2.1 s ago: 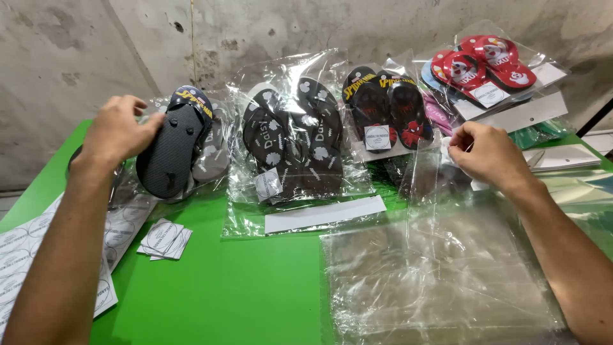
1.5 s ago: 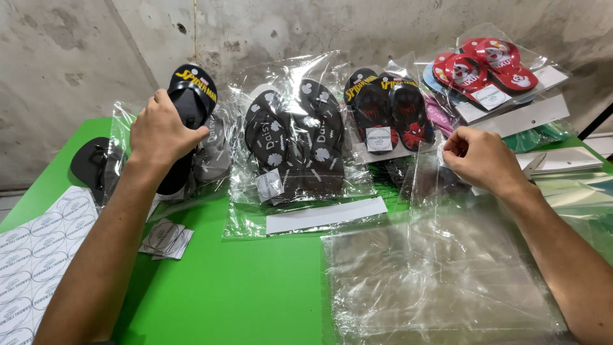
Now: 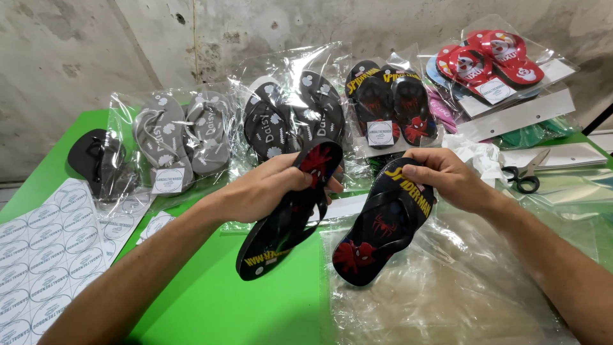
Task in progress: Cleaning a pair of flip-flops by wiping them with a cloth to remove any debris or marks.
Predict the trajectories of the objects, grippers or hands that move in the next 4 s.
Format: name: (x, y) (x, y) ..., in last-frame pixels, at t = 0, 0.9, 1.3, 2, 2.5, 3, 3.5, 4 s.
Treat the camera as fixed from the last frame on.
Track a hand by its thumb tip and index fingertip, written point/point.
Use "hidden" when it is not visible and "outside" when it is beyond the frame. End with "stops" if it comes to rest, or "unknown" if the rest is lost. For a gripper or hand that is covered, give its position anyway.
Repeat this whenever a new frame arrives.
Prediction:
black Spider-Man flip-flop: (290, 211) (272, 216) (268, 228) (268, 275) (291, 282) stops
black Spider-Man flip-flop: (385, 222) (364, 228) stops
white wiping cloth: (476, 159) (476, 159) (462, 147) (360, 191) (317, 217) (315, 226) (319, 248) (323, 233)
left hand: (311, 178)/(332, 187) (256, 195)/(260, 178) (248, 208)/(246, 195) (253, 265)/(241, 254) (272, 276)/(266, 261) (309, 343)/(340, 279) (314, 342)/(341, 275) (315, 344)/(340, 276)
right hand: (401, 167)/(399, 180) (396, 171)/(391, 167) (453, 150)/(457, 137) (414, 189)/(411, 183) (368, 228)/(361, 226) (365, 232)/(351, 226) (352, 248)/(342, 244) (365, 239)/(358, 238)

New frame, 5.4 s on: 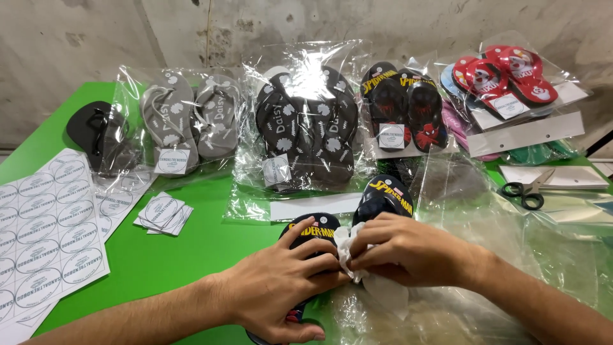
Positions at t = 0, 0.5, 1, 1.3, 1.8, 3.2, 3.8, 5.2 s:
white wiping cloth: (356, 257) (372, 214) (373, 206) (374, 217) (376, 209) (402, 182) (402, 191) (414, 202)
right hand: (359, 270)/(348, 270) (377, 225)/(367, 223) (370, 233)/(362, 218) (386, 242)/(374, 245) (377, 226)/(368, 212) (402, 203)/(388, 192) (403, 192)/(382, 176) (410, 201)/(404, 193)

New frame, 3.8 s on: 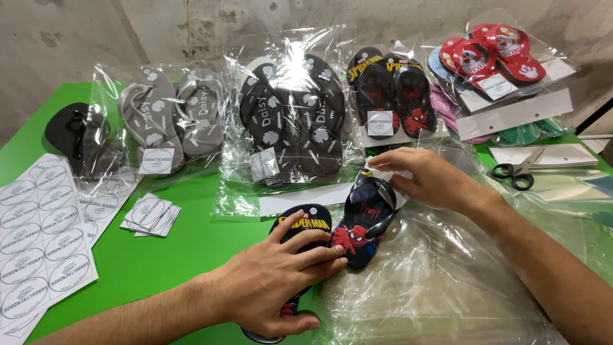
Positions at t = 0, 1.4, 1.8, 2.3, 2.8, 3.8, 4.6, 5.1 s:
white wiping cloth: (391, 179) (403, 189) (360, 240) (357, 247) (352, 209) (332, 219) (323, 240) (329, 238)
left hand: (319, 326)/(344, 262) (317, 327)/(342, 263) (317, 327)/(342, 262) (315, 320)/(339, 267) (302, 249)/(290, 223) (302, 245)/(297, 237) (295, 235)/(296, 233) (294, 234)/(299, 231)
right hand: (392, 180)/(370, 164) (399, 189)/(393, 181) (362, 240)/(356, 239) (360, 244)/(352, 246) (358, 204)/(347, 202) (348, 226)/(327, 222) (353, 244)/(322, 249) (353, 234)/(323, 245)

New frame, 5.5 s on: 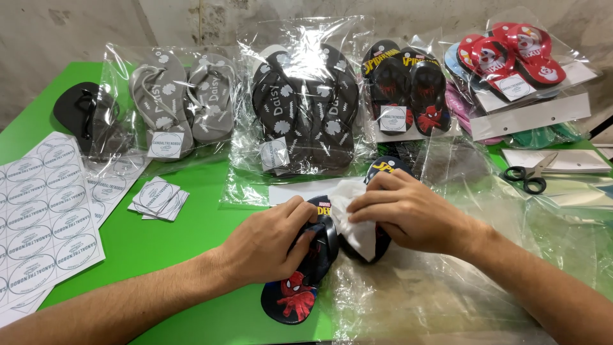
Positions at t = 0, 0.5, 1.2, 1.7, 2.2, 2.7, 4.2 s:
black Spider-Man flip-flop: (306, 259) (308, 263) (309, 264) (308, 264) (307, 263) (309, 258) (324, 247)
white wiping cloth: (352, 217) (324, 199) (307, 206) (322, 199) (334, 202) (345, 190) (329, 229)
left hand: (312, 233)/(311, 224) (326, 250)/(328, 244) (328, 250)/(327, 247) (326, 242)/(319, 243) (312, 234)/(317, 219) (309, 230)/(322, 211) (321, 259)/(323, 200)
right hand: (372, 215)/(350, 221) (355, 229)/(326, 216) (383, 255)/(316, 212) (349, 229)/(326, 216) (356, 233)/(341, 230) (368, 206)/(352, 211) (349, 295)/(328, 262)

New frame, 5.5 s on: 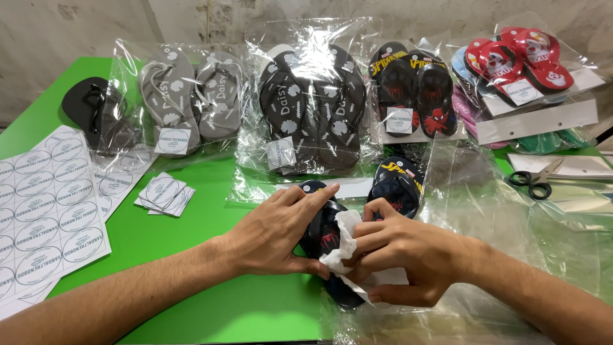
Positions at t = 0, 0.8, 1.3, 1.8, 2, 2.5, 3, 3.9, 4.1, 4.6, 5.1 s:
black Spider-Man flip-flop: (328, 244) (327, 244) (327, 245) (328, 244) (328, 244) (327, 244) (328, 244) (328, 245) (327, 245) (326, 249) (301, 257)
white wiping cloth: (345, 249) (344, 251) (341, 238) (341, 257) (347, 260) (348, 279) (339, 245) (333, 245) (338, 271) (373, 211) (364, 193)
left hand: (330, 277)/(335, 185) (329, 265)/(334, 187) (326, 262)/(334, 188) (324, 255)/(335, 191) (326, 255)/(335, 191) (326, 249)/(335, 193) (325, 245)/(334, 194) (325, 250)/(332, 189) (325, 251)/(332, 190) (312, 232)/(332, 192) (327, 224)/(331, 219)
right hand: (364, 297)/(365, 289) (360, 286)/(352, 290) (355, 276)/(331, 272) (360, 287)/(346, 291) (361, 291)/(355, 298) (366, 298)/(342, 304) (354, 274)/(344, 274) (348, 288)/(324, 264) (362, 295)/(336, 298) (382, 211)/(370, 212) (375, 198)/(356, 191)

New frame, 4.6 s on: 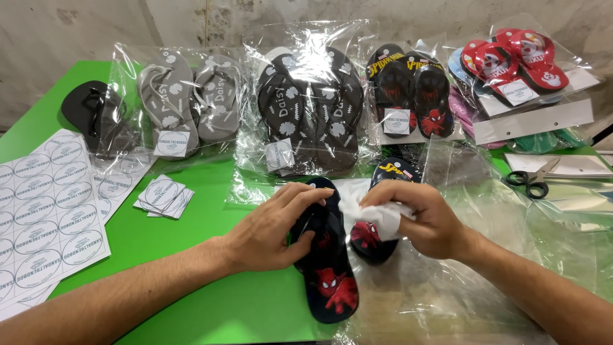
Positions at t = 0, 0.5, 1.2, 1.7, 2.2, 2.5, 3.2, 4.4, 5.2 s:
black Spider-Man flip-flop: (324, 249) (299, 258) (298, 266) (299, 279) (301, 275) stops
white wiping cloth: (370, 211) (361, 193) (356, 192) (349, 210) (347, 204) (343, 231) (343, 239) (334, 262) (357, 200)
left hand: (310, 232)/(329, 192) (325, 224)/(328, 219) (323, 228)/(324, 220) (322, 236)/(312, 234) (320, 230)/(320, 224) (318, 235)/(314, 226) (318, 241)/(319, 226) (312, 247)/(320, 225) (322, 227)/(318, 223)
right hand: (379, 211)/(367, 212) (372, 198)/(353, 191) (366, 205)/(350, 196) (363, 231)/(342, 224) (364, 224)/(344, 214) (356, 250)/(334, 240) (350, 260)/(330, 259) (358, 311)/(319, 306) (357, 226)/(340, 219)

